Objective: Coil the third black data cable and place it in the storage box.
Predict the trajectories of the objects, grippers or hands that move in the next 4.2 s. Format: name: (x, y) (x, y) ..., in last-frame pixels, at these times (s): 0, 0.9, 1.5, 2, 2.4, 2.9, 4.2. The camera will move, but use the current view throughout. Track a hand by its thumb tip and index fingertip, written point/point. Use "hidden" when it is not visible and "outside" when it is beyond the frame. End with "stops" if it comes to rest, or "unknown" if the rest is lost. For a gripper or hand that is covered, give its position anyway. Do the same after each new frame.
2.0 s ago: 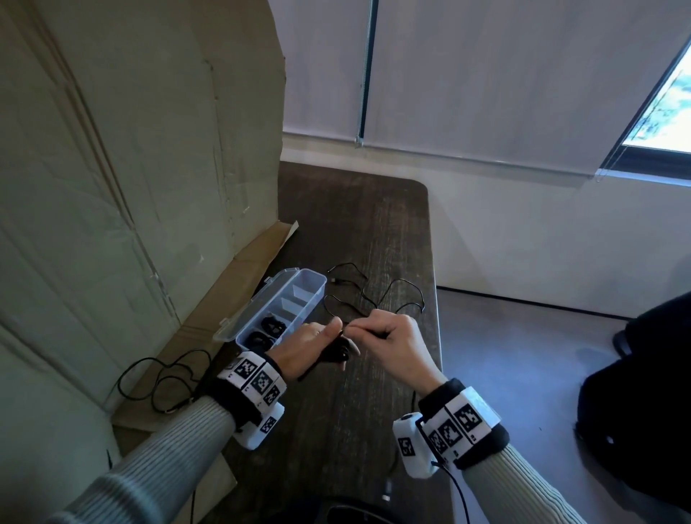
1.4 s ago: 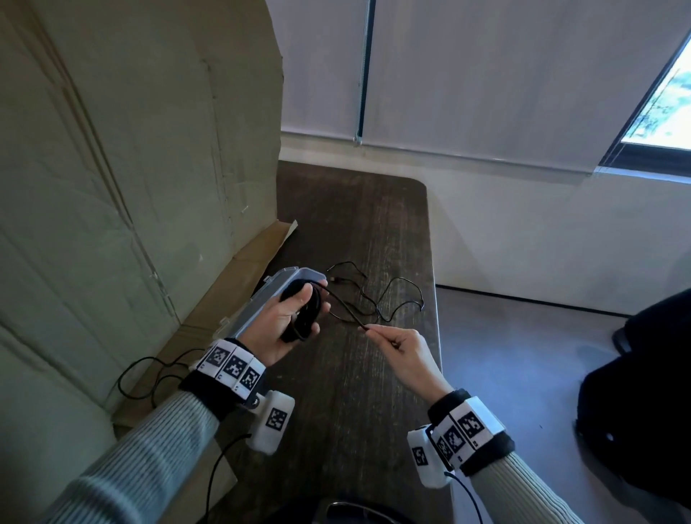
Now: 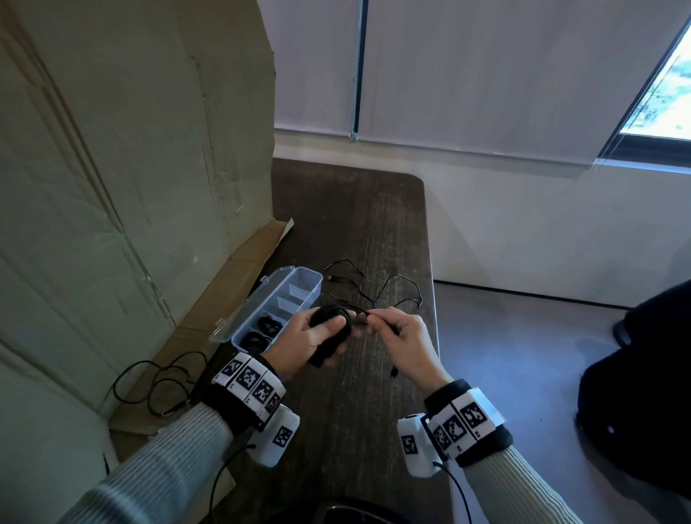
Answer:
black data cable: (330, 330) (315, 311) (327, 316) (317, 328) (322, 331) (300, 323) (282, 306)
left hand: (345, 319)/(354, 318) (317, 284)/(320, 272) (347, 310)/(346, 299) (315, 303)/(322, 299) (318, 309)/(321, 300) (300, 307)/(301, 300) (240, 364)/(246, 359)
right hand: (370, 317)/(361, 316) (332, 352)/(326, 345) (331, 342)/(331, 343) (321, 367)/(317, 344) (315, 353)/(314, 317) (304, 331)/(298, 316) (292, 311)/(291, 310)

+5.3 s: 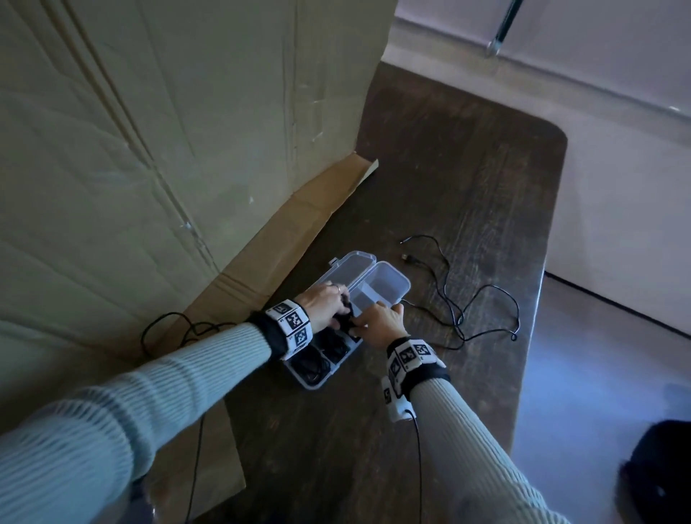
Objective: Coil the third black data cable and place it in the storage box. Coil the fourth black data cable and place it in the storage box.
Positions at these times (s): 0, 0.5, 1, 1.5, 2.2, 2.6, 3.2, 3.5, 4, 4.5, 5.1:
black data cable: (458, 310) (458, 310) (458, 310) (458, 310) (404, 452) (415, 480) (412, 498) outside outside outside (437, 493)
left hand: (337, 321)/(344, 308) (340, 310)/(342, 307) (343, 302)/(340, 299) (326, 314)/(331, 310) (329, 445)/(341, 438) (382, 496)/(387, 485) (291, 436)/(298, 419) outside/(429, 477) (384, 482)/(371, 505) (388, 457)/(384, 495) (340, 352)/(353, 405)
right hand: (350, 326)/(355, 328) (358, 326)/(354, 329) (356, 311)/(360, 320) (439, 364)/(444, 336) (415, 485)/(414, 492) (427, 514)/outside outside outside outside outside outside/(497, 514)

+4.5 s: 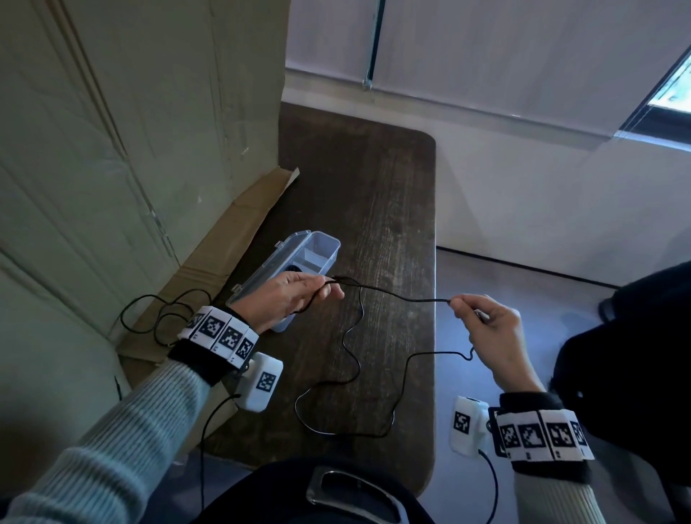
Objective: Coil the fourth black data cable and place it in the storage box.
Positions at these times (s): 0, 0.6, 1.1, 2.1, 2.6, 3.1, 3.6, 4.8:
black data cable: (383, 340) (372, 327) (356, 334) (363, 316) (336, 296) (348, 317) (356, 301) (344, 306)
left hand: (327, 276)/(329, 300) (287, 234)/(298, 247) (288, 236)/(299, 245) (349, 271)/(361, 295) (312, 235)/(339, 240) (344, 263)/(355, 287) (362, 292)/(361, 312) (331, 269)/(338, 283)
right hand: (455, 301)/(451, 299) (412, 331)/(409, 324) (395, 352)/(382, 342) (409, 290)/(404, 285) (357, 330)/(341, 304) (351, 302)/(344, 307) (380, 277)/(376, 283) (379, 308)/(369, 309)

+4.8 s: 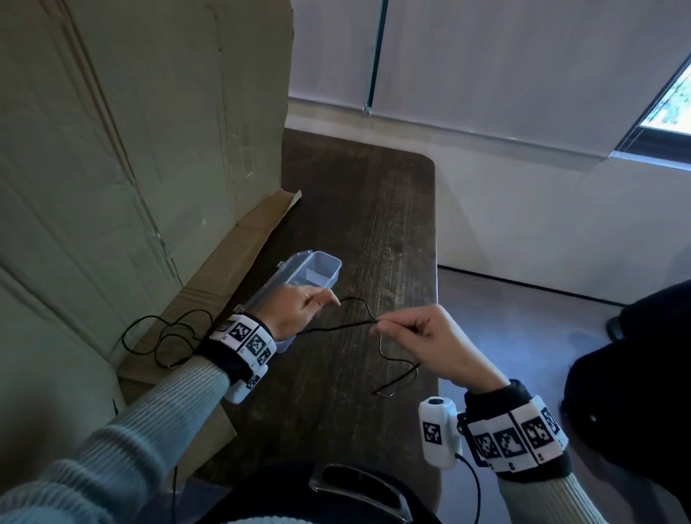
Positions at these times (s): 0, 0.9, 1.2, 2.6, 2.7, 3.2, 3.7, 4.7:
black data cable: (345, 325) (321, 290) (318, 294) (324, 313) (324, 311) (323, 294) (352, 320) (326, 291)
left hand: (331, 288)/(339, 302) (313, 257)/(341, 266) (307, 252)/(323, 256) (342, 298)/(349, 313) (336, 284)/(352, 298) (312, 252)/(330, 260) (359, 282)/(367, 324) (328, 262)/(356, 272)
right hand: (379, 327)/(369, 328) (378, 319)/(368, 328) (345, 344)/(336, 354) (402, 308)/(394, 311) (394, 313)/(385, 316) (347, 355)/(341, 369) (369, 316)/(360, 315) (401, 303)/(395, 299)

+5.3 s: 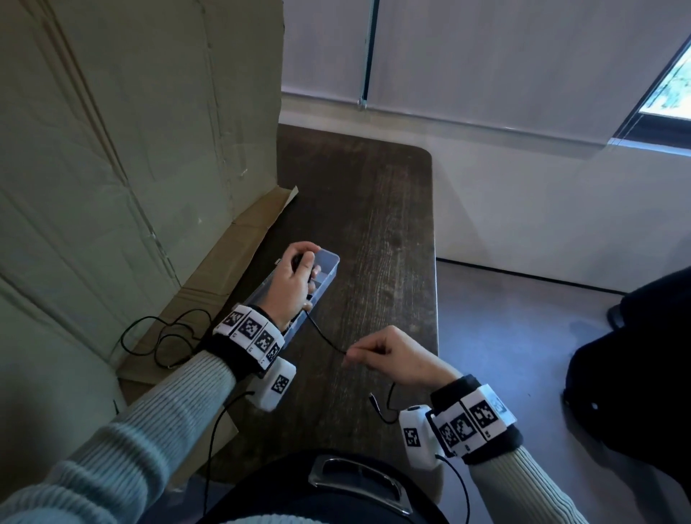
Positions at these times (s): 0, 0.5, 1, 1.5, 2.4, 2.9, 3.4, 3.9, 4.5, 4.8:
black data cable: (306, 285) (346, 341) (340, 304) (318, 268) (335, 311) (345, 314) (329, 290) (322, 289) (327, 290) (327, 287)
left hand: (310, 252)/(320, 252) (354, 299)/(366, 353) (351, 285)/(367, 296) (308, 236)/(328, 238) (346, 278)/(358, 311) (362, 309)/(364, 324) (329, 256)/(354, 267) (301, 239)/(328, 252) (316, 241)/(333, 269) (316, 239)/(337, 265)
right hand: (350, 350)/(345, 359) (359, 320)/(351, 327) (399, 296)/(397, 302) (364, 321)/(351, 316) (349, 329)/(332, 322) (371, 298)/(365, 295) (367, 304)/(359, 298) (345, 318)/(337, 306) (336, 310)/(335, 283) (336, 305)/(338, 298)

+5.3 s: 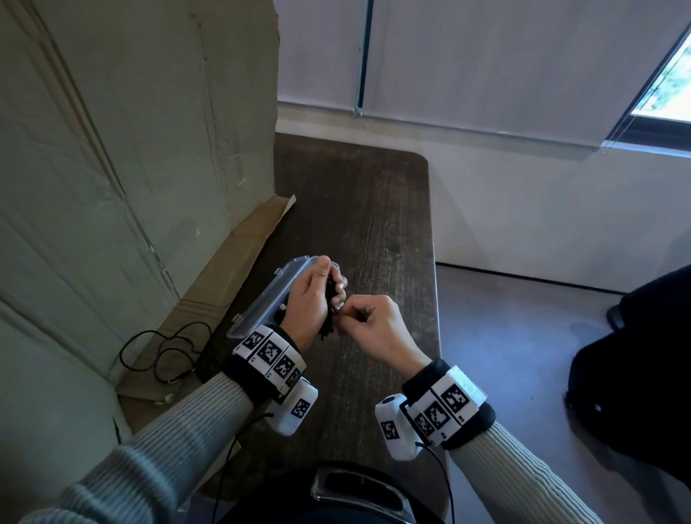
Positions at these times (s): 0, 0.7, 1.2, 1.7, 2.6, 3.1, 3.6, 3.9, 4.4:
black data cable: (329, 304) (320, 298) (316, 300) (317, 299) (322, 302) (328, 303) (314, 307) (309, 298) (312, 301)
left hand: (323, 257)/(339, 282) (296, 241)/(310, 258) (284, 252)/(303, 264) (300, 255)/(316, 267) (310, 255)/(333, 264) (315, 268)/(335, 279) (302, 264)/(314, 272) (285, 265)/(298, 269) (293, 276)/(304, 286)
right hand: (338, 319)/(339, 327) (331, 325)/(327, 321) (319, 332)/(322, 293) (330, 318)/(325, 301) (338, 312)/(340, 320) (338, 310)/(342, 317) (315, 315)/(307, 304) (305, 329)/(313, 277) (320, 305)/(312, 296)

